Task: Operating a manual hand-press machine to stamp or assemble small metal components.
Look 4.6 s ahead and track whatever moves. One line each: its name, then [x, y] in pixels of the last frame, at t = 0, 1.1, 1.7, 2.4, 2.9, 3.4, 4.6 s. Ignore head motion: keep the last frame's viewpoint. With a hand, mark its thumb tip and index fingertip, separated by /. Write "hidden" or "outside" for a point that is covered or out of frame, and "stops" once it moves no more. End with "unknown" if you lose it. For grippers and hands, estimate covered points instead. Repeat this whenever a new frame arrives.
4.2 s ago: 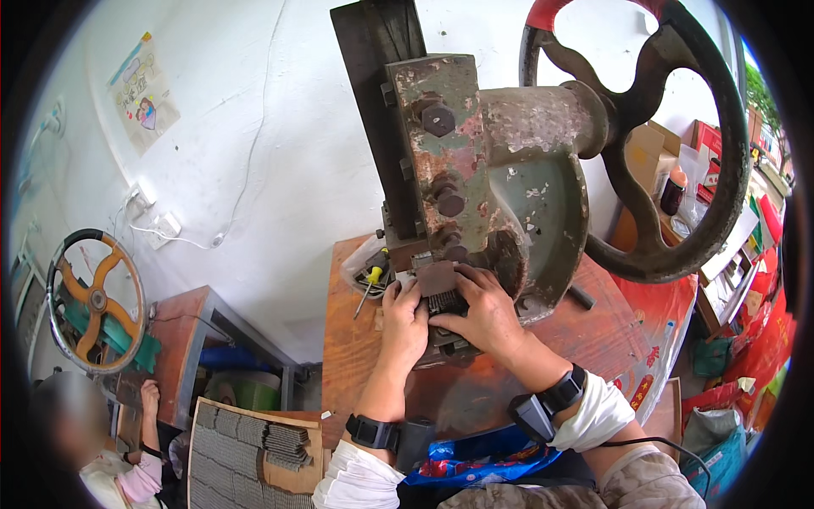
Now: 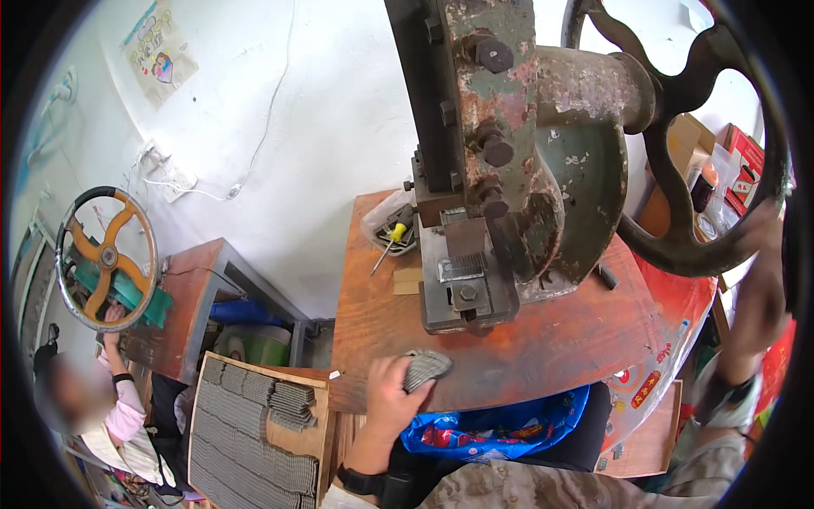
large black press handwheel with red rim section: [672, 99] [665, 120] stops
stack of small grey metal strips: [426, 369] hidden [264, 410] [264, 410] [261, 409] [268, 408] [462, 274]
left hand: [428, 379]/[408, 354] [484, 440]/[472, 429] [277, 425]/[258, 415] [276, 427]/[255, 417] [273, 422]/[253, 415] [278, 423]/[260, 419] [446, 262]/[444, 258]
right hand: [685, 307]/[689, 289] [578, 342]/[579, 334] [581, 339]/[581, 332] [581, 340]/[581, 332] [581, 339]/[581, 332] [579, 341]/[579, 334] [567, 348]/[569, 338]

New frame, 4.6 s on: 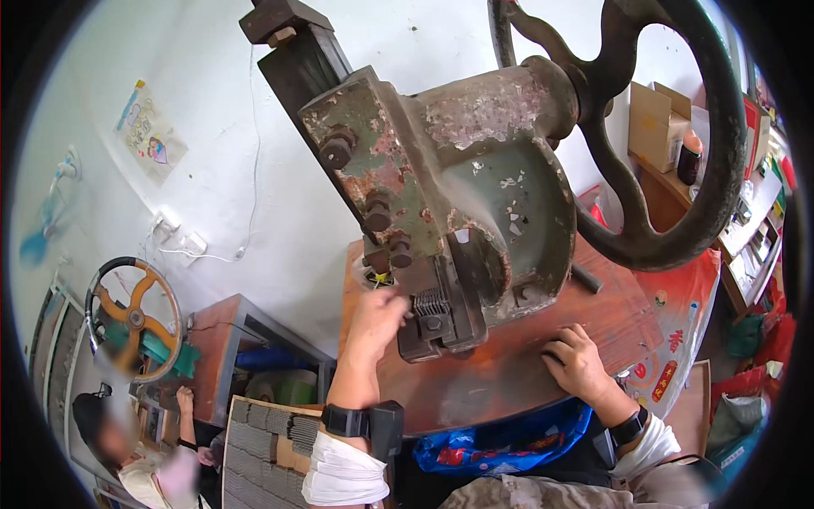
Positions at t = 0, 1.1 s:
left hand: [412, 299]/[412, 295] [419, 305]/[416, 278]

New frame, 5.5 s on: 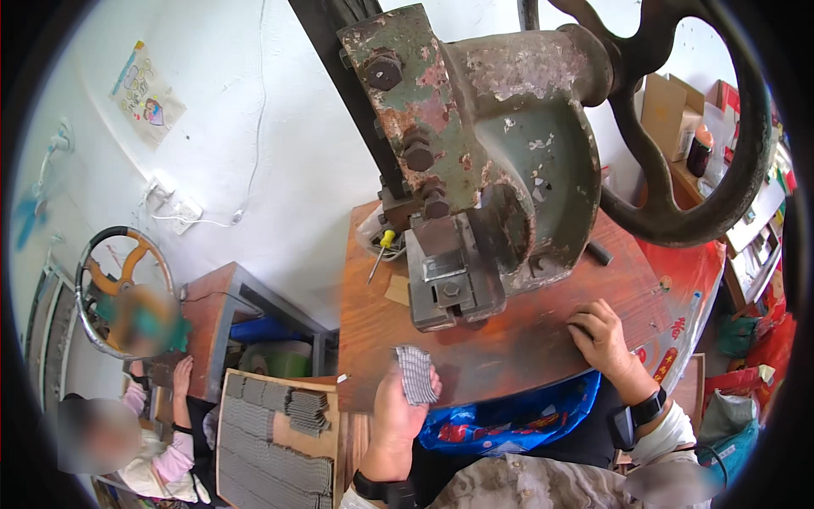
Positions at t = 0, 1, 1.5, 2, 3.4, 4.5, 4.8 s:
stack of small grey metal strips: [415, 374] [256, 419] stops
stack of small grey metal strips: [307, 414] [307, 414] [307, 414] [306, 409] [302, 405] [450, 365] [468, 358]
left hand: [404, 362]/[426, 361] [284, 428]/[288, 427] [305, 420]/[295, 407] [313, 419]/[306, 397] [315, 392]/[302, 402] [443, 382]/[430, 347] [458, 377]/[453, 340]
right hand: [572, 329]/[572, 319] [577, 323]/[576, 317] [577, 324]/[577, 319] [581, 319]/[581, 314] [572, 327]/[572, 321] [548, 349]/[548, 337] [484, 380]/[468, 332]

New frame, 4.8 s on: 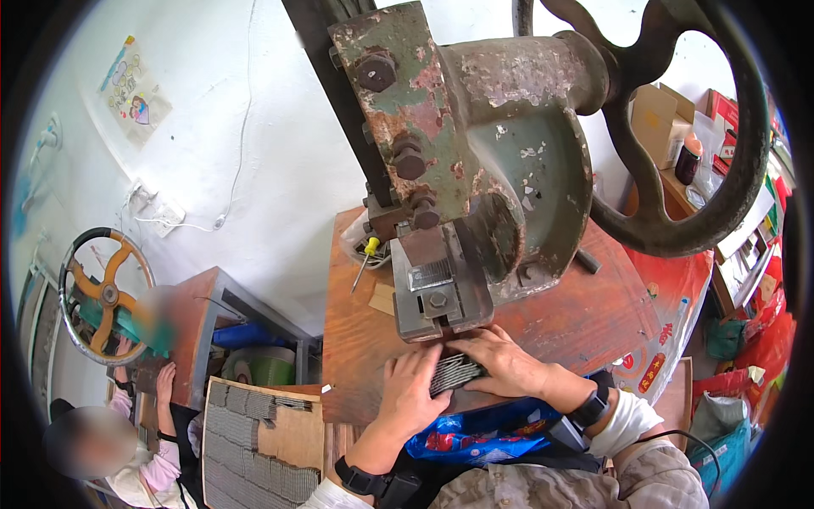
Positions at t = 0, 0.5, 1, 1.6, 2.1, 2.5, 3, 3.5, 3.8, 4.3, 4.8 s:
stack of small grey metal strips: [454, 372] [445, 372] [441, 372] [439, 374] [442, 374] [447, 373] [447, 372] [442, 370] stops
left hand: [444, 390]/[438, 353] [447, 395]/[423, 346] [442, 390]/[422, 352] [441, 389]/[417, 347] [441, 389]/[422, 345] [447, 387]/[437, 348] [450, 390]/[430, 354] [450, 394]/[428, 353] [444, 393]/[427, 354] [438, 398]/[428, 363] [442, 394]/[428, 363]
right hand: [471, 392]/[453, 344] [465, 388]/[449, 337] [459, 387]/[442, 346] [455, 388]/[441, 351] [456, 390]/[437, 341] [456, 399]/[459, 341] [464, 390]/[466, 339] [457, 386]/[448, 338] [456, 388]/[440, 350] [455, 392]/[440, 349] [456, 392]/[449, 344]

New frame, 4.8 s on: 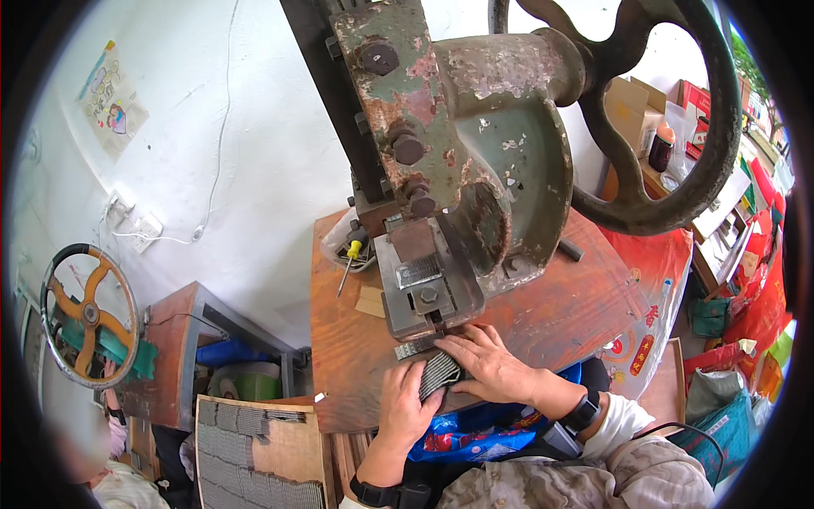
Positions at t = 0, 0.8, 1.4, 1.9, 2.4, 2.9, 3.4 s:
stack of small grey metal strips: [439, 373] [413, 274] [416, 276] [420, 272] stops
left hand: [441, 392]/[425, 361] [410, 259]/[387, 260] [392, 266]/[398, 264] [393, 271]/[395, 246] [398, 266]/[397, 247] [404, 270]/[406, 247] [400, 276]/[401, 252]
right hand: [456, 388]/[444, 340] [461, 386]/[449, 366] [472, 333]/[470, 310] [435, 283]/[442, 250] [419, 282]/[439, 233] [433, 280]/[441, 242] [667, 87]/[668, 60]

